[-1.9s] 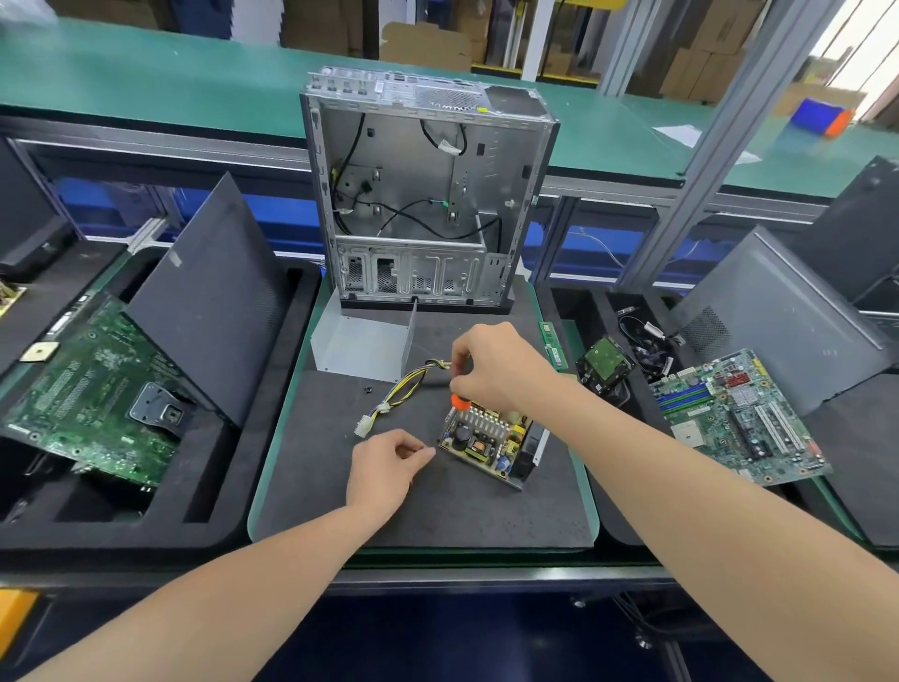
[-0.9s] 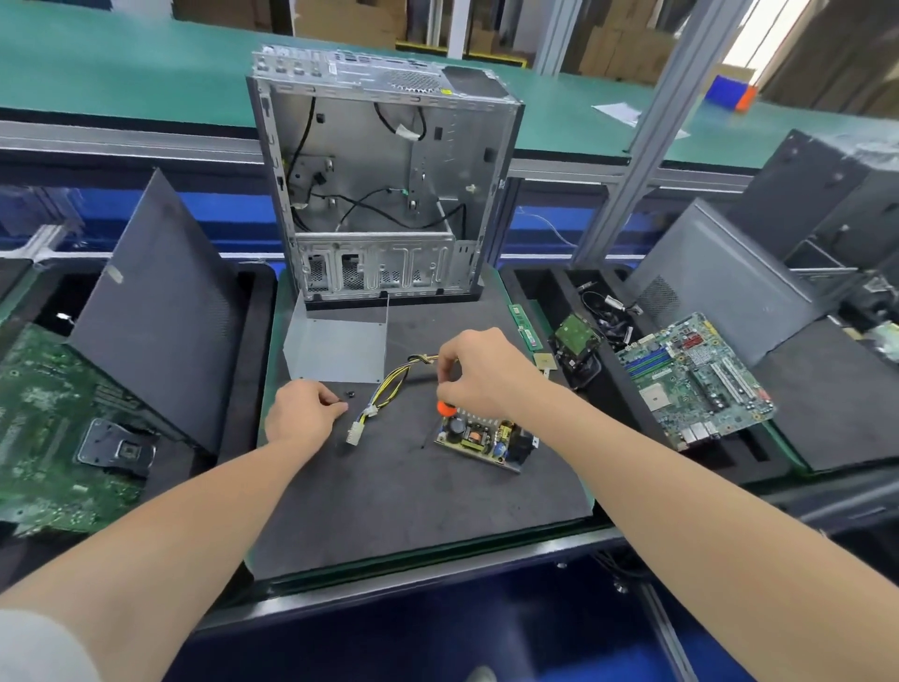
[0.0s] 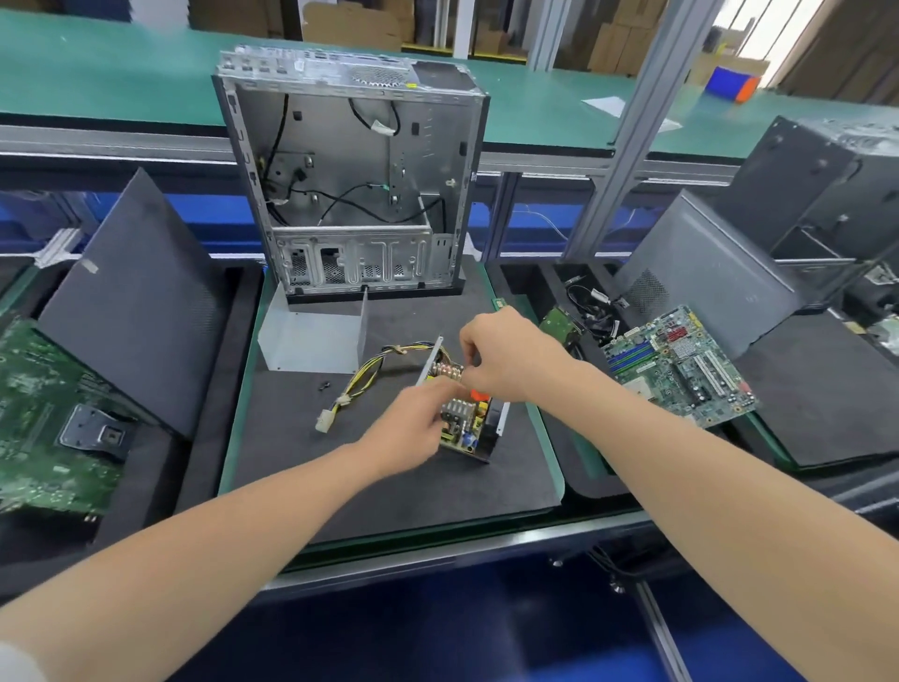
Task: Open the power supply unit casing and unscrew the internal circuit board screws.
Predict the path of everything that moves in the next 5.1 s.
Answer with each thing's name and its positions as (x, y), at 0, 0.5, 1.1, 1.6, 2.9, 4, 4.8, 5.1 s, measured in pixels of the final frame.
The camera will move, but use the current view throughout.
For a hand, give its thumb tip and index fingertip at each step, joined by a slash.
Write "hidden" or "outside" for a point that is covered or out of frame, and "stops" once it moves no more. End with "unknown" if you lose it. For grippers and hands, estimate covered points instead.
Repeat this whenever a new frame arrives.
left hand: (422, 418)/(469, 397) (416, 432)/(470, 416) (415, 432)/(474, 418) (472, 421)/(482, 410) (493, 416)/(487, 411) (490, 408)/(489, 403) (490, 411)/(491, 402) (491, 416)/(484, 414)
right hand: (472, 369)/(475, 366) (481, 390)/(481, 385) (483, 388)/(482, 388) (486, 398)/(477, 398) (468, 359)/(499, 367) (475, 381)/(482, 376) (467, 380)/(476, 370) (499, 400)/(480, 402)

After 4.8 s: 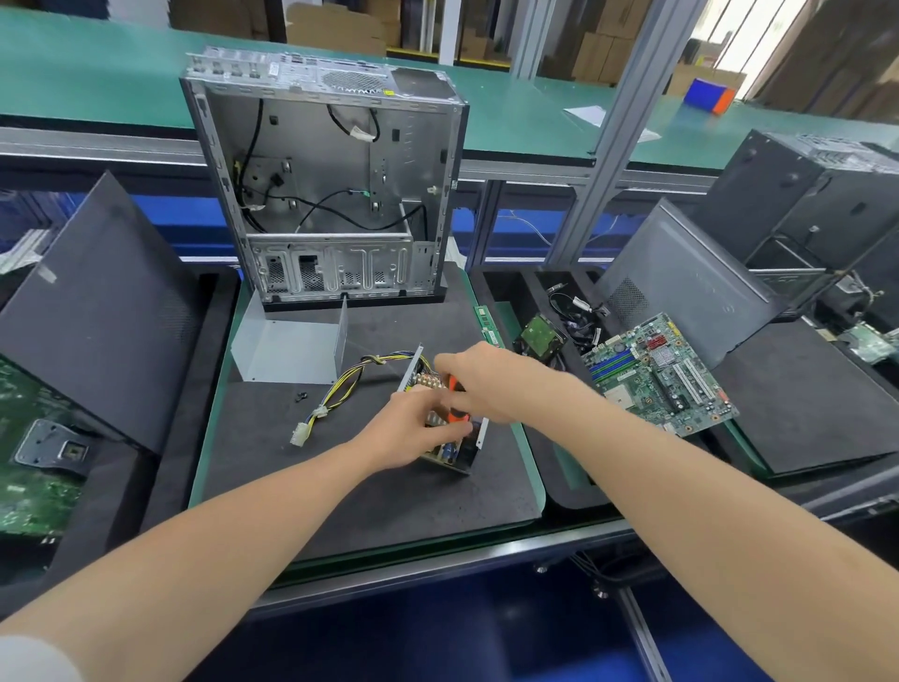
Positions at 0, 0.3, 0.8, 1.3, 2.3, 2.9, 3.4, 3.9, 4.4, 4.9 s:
orange and black screwdriver: (457, 405) (463, 405) (459, 409) (462, 398) (464, 423) (468, 422) (469, 415) (455, 417) (439, 414) (468, 393)
small dark screw: hidden hidden hidden hidden hidden (438, 464) (446, 461) (322, 387) (302, 399) hidden
left hand: (470, 424)/(471, 415) (471, 429)/(464, 428) (472, 430)/(468, 425) (475, 430)/(473, 419) (470, 442)/(473, 427) (439, 475)/(440, 461) (443, 462)/(442, 462) (315, 384)/(311, 385) (300, 403)/(298, 399) (403, 360)/(400, 344)
right hand: (446, 393)/(455, 383) (478, 414)/(459, 416) (452, 405)/(457, 401) (438, 403)/(471, 384) (456, 389)/(470, 388) (468, 399)/(467, 397) (468, 394)/(467, 393) (452, 393)/(453, 396) (437, 392)/(439, 389) (459, 380)/(473, 366)

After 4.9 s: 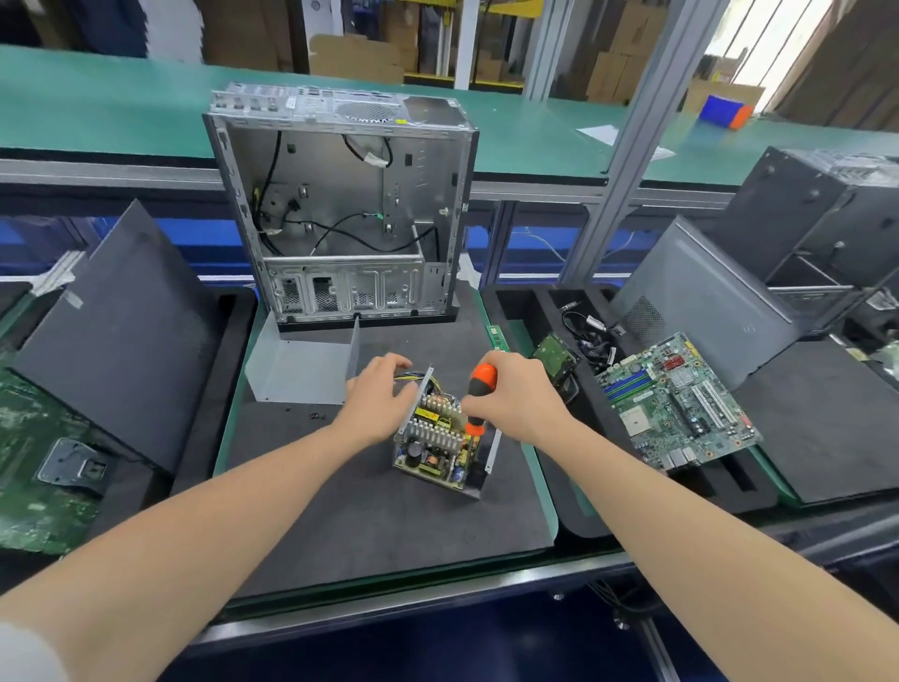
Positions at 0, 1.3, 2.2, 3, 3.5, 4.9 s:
orange and black screwdriver: (476, 418) (488, 438) (501, 431) (532, 324) (516, 327) (521, 374)
open power supply unit with circuit board and cable: (447, 439) (469, 442) (483, 455) (475, 452) (461, 458) (441, 474)
left hand: (412, 382)/(409, 366) (464, 347)/(446, 360) (467, 391)/(468, 399) (499, 496)/(462, 391) (482, 449)/(437, 411) (468, 425)/(479, 428)
right hand: (466, 404)/(481, 390) (479, 394)/(507, 411) (508, 386)/(526, 413) (530, 296)/(536, 309) (512, 298)/(521, 312) (511, 345)/(523, 354)

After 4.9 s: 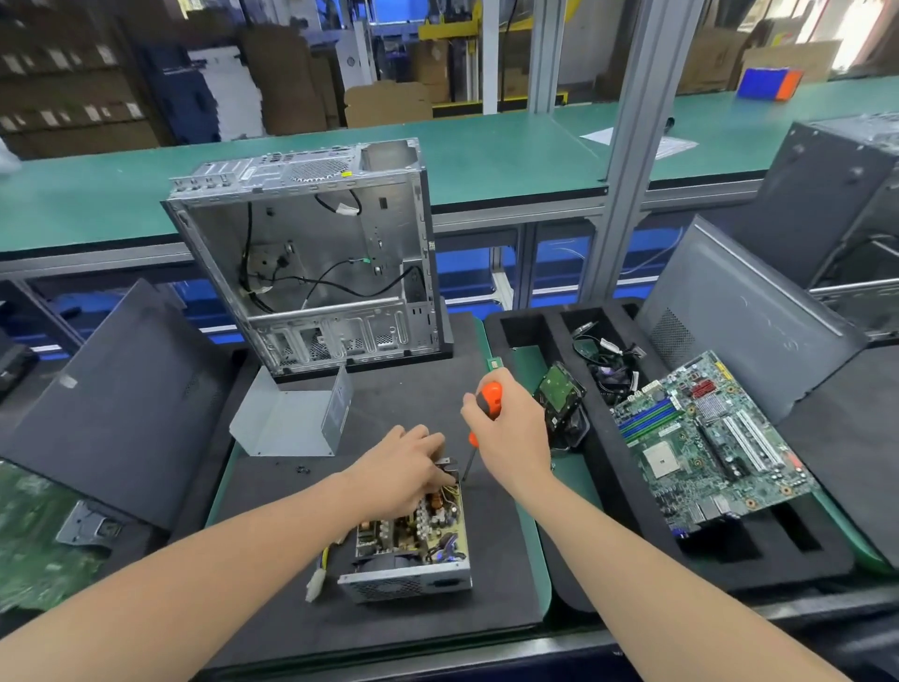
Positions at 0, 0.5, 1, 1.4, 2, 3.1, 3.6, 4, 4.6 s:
orange and black screwdriver: (480, 426) (469, 433) (465, 432) (466, 424) (369, 498) (368, 504) (360, 496) (370, 496) (360, 506)
open power supply unit with circuit board and cable: (410, 536) (404, 543) (410, 543) (402, 523) (407, 509) (403, 509) (401, 518) (399, 517) (395, 510)
left hand: (440, 479)/(457, 481) (430, 601)/(463, 462) (346, 577)/(468, 515) (354, 586)/(403, 476) (368, 545)/(393, 495) (353, 541)/(388, 512) (379, 516)/(381, 512) (379, 515)/(380, 502) (391, 516)/(386, 521)
right hand: (469, 394)/(482, 403) (454, 402)/(469, 408) (443, 411)/(456, 412) (446, 393)/(460, 398) (347, 472)/(362, 471) (349, 478)/(362, 477) (350, 497)/(361, 477) (355, 460)/(374, 454) (376, 508)/(353, 506)

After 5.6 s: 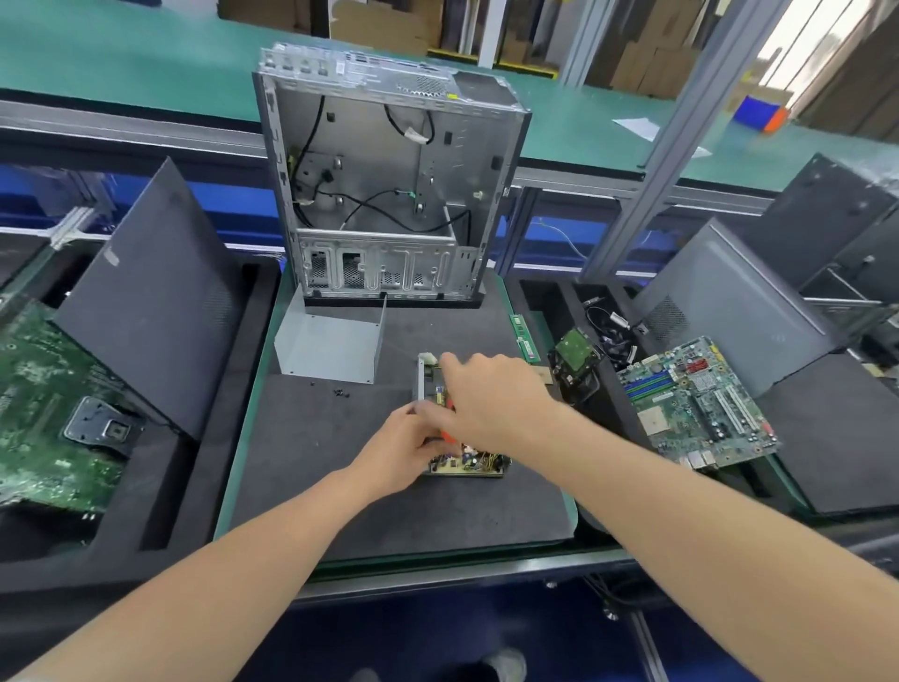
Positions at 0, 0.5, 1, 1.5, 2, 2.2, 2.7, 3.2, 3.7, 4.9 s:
orange and black screwdriver: (449, 429) (456, 427) (455, 426) (459, 418) (464, 404) (463, 413) (459, 414) (458, 413) (455, 412) (469, 416)
left hand: (447, 442)/(460, 455) (460, 441)/(464, 443) (449, 436)/(461, 438) (454, 437)/(477, 444) (460, 435)/(474, 436) (459, 432)/(467, 441) (463, 438)/(479, 432) (447, 440)/(470, 441) (449, 439)/(461, 444) (428, 472)/(415, 468)
right hand: (431, 402)/(464, 389) (462, 435)/(453, 421) (450, 375)/(470, 384) (462, 416)/(448, 400) (453, 405)/(475, 402) (457, 429)/(448, 417) (441, 403)/(472, 404) (442, 421)/(451, 410) (454, 428)/(447, 414) (459, 405)/(469, 407)

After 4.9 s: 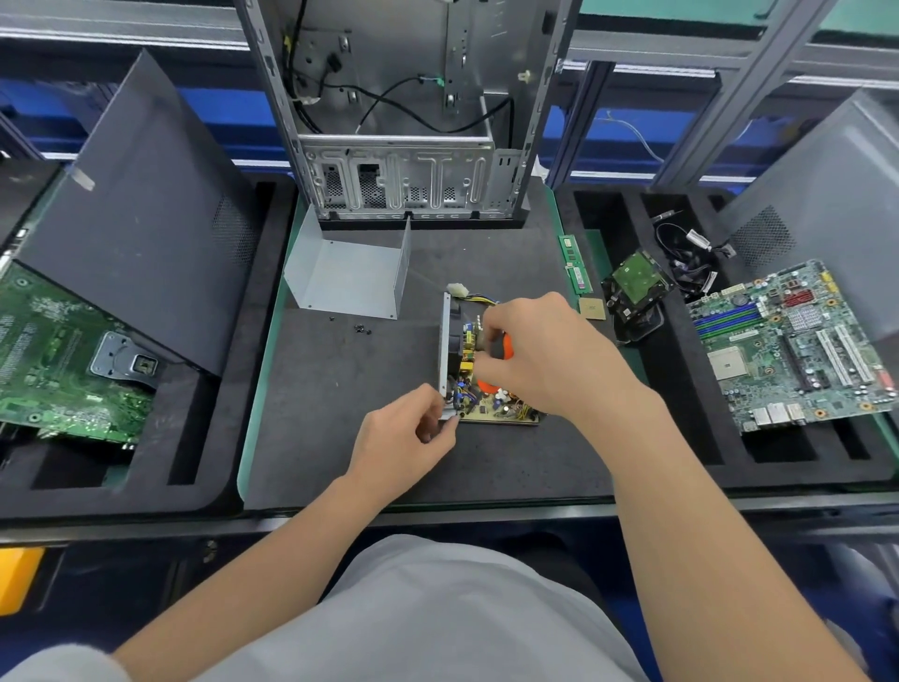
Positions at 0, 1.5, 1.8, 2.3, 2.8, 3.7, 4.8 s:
left hand: (452, 421)/(436, 419) (459, 422)/(458, 427) stops
right hand: (483, 355)/(495, 357) (488, 351)/(498, 354) (487, 350)/(497, 353) (483, 350)/(495, 353) (483, 349)/(493, 351) (486, 351)/(496, 351) (482, 373)/(482, 358)

